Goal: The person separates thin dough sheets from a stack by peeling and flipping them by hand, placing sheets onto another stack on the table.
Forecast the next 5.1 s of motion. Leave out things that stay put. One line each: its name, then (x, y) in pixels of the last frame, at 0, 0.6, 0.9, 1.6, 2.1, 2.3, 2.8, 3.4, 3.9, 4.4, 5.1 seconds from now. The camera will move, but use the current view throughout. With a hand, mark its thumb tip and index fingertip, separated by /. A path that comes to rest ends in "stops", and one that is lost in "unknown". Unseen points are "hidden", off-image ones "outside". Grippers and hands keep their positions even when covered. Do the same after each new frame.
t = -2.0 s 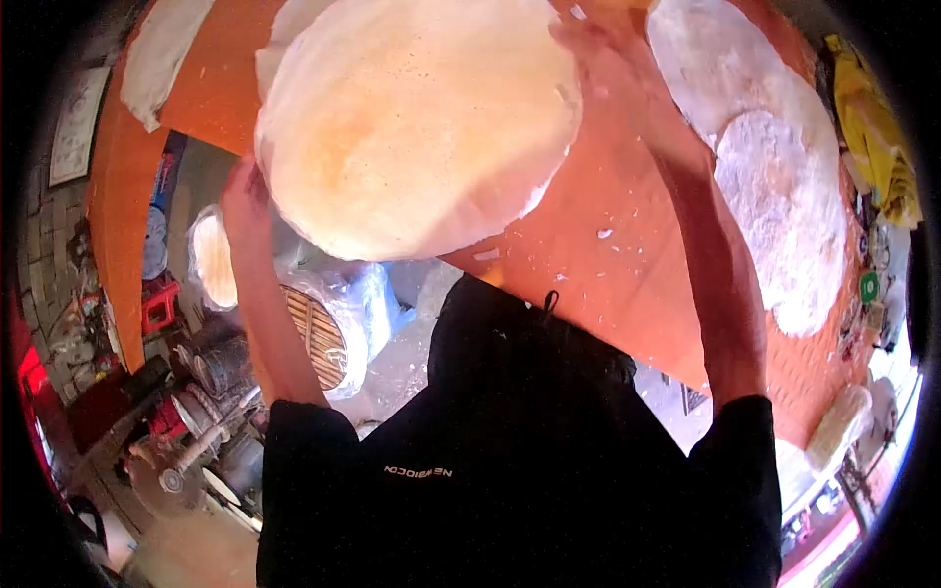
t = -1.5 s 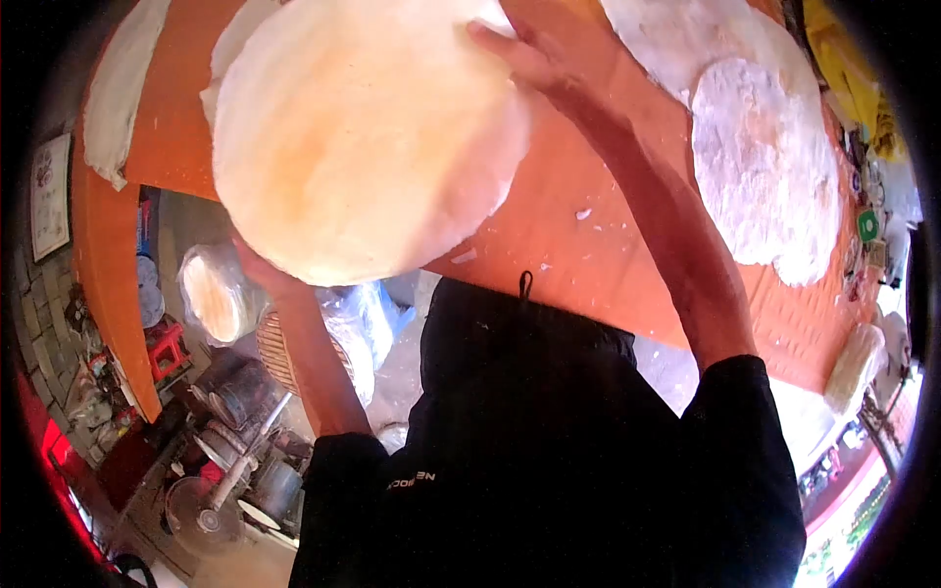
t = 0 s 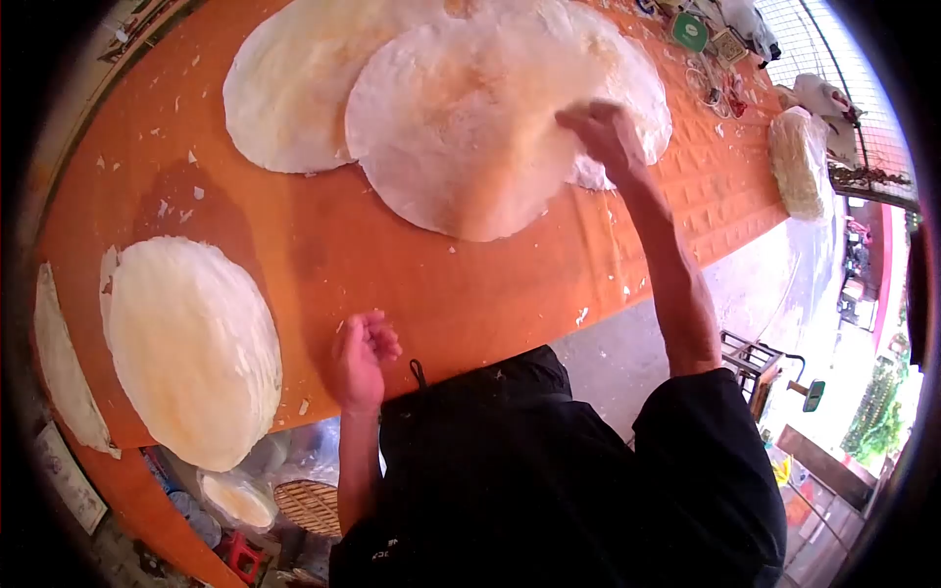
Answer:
thin round dough sheet with orange patch: (470, 128) (374, 60) (362, 61) (467, 121) (467, 101) (467, 101) (431, 135) (379, 39) (334, 78) (333, 70) (478, 27)
thin round dough sheet: (316, 81) (316, 81) (309, 91) (399, 154) (408, 170) (408, 171) (410, 145) hidden hidden hidden hidden
thin round dough sheet: hidden hidden hidden (275, 111) (275, 111) (275, 111) (275, 111) (275, 111) (286, 98) (300, 69) hidden
thin round white dough sheet: (551, 22) (551, 22) (551, 22) (551, 22) (551, 22) (551, 22) (551, 22) (551, 22) (551, 22) (551, 22) (405, 20)
left hand: (349, 319)/(378, 317) (370, 257)/(400, 256) (359, 246)/(388, 246) (327, 208)/(357, 175) (388, 210)/(400, 189) (392, 216)/(409, 198) (378, 204)/(401, 188) (323, 179)/(338, 175) (327, 165)/(344, 164) (316, 142)/(341, 132) (427, 98)/(436, 101)
right hand: (560, 114)/(566, 121) (466, 66)/(465, 74) (441, 64)/(445, 69) (568, 118)/(565, 124) (466, 208)/(462, 172) (491, 191)/(481, 179) (442, 250)/(418, 221) (432, 56)/(419, 56) (352, 139)/(348, 134) (364, 126)/(348, 111) (511, 60)/(504, 59)

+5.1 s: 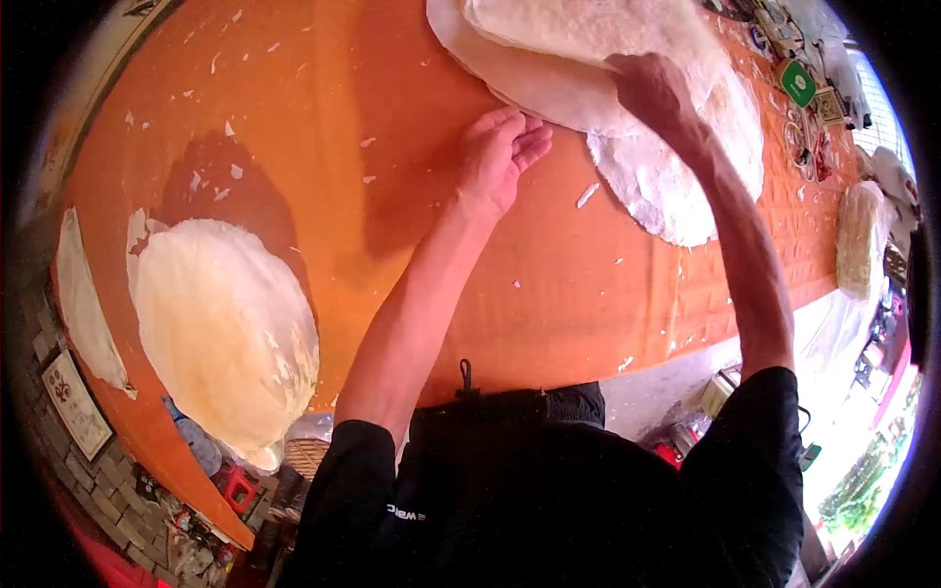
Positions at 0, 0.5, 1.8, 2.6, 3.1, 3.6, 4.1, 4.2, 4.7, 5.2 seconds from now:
thin round dough sheet with orange patch: (588, 29) (591, 43) (574, 46) (637, 73) (693, 151) (612, 218) (621, 241) (629, 252) (653, 238) (665, 253)
thin round white dough sheet: (551, 76) (560, 75) (575, 57) hidden hidden hidden hidden hidden hidden hidden
wrinkled white dough sheet: (679, 162) (679, 162) (679, 162) (679, 173) (621, 219) (600, 253) (615, 286) (624, 308) (673, 281) (686, 300)
left hand: (520, 111)/(528, 114) (510, 113)/(512, 110) (504, 95)/(511, 92) (618, 184)/(614, 185) (537, 200)/(540, 191) (503, 263)/(519, 251) (498, 268)/(520, 248) (510, 277)/(531, 262) (534, 299)/(539, 287) (542, 307)/(552, 296)
right hand: (620, 79)/(612, 75) (606, 91)/(592, 76) (560, 114)/(565, 84) (686, 97)/(692, 116) (748, 235)/(740, 217) (598, 311)/(600, 308) (577, 350)/(602, 309) (570, 363)/(605, 319) (559, 329)/(596, 307) (574, 336)/(598, 317)

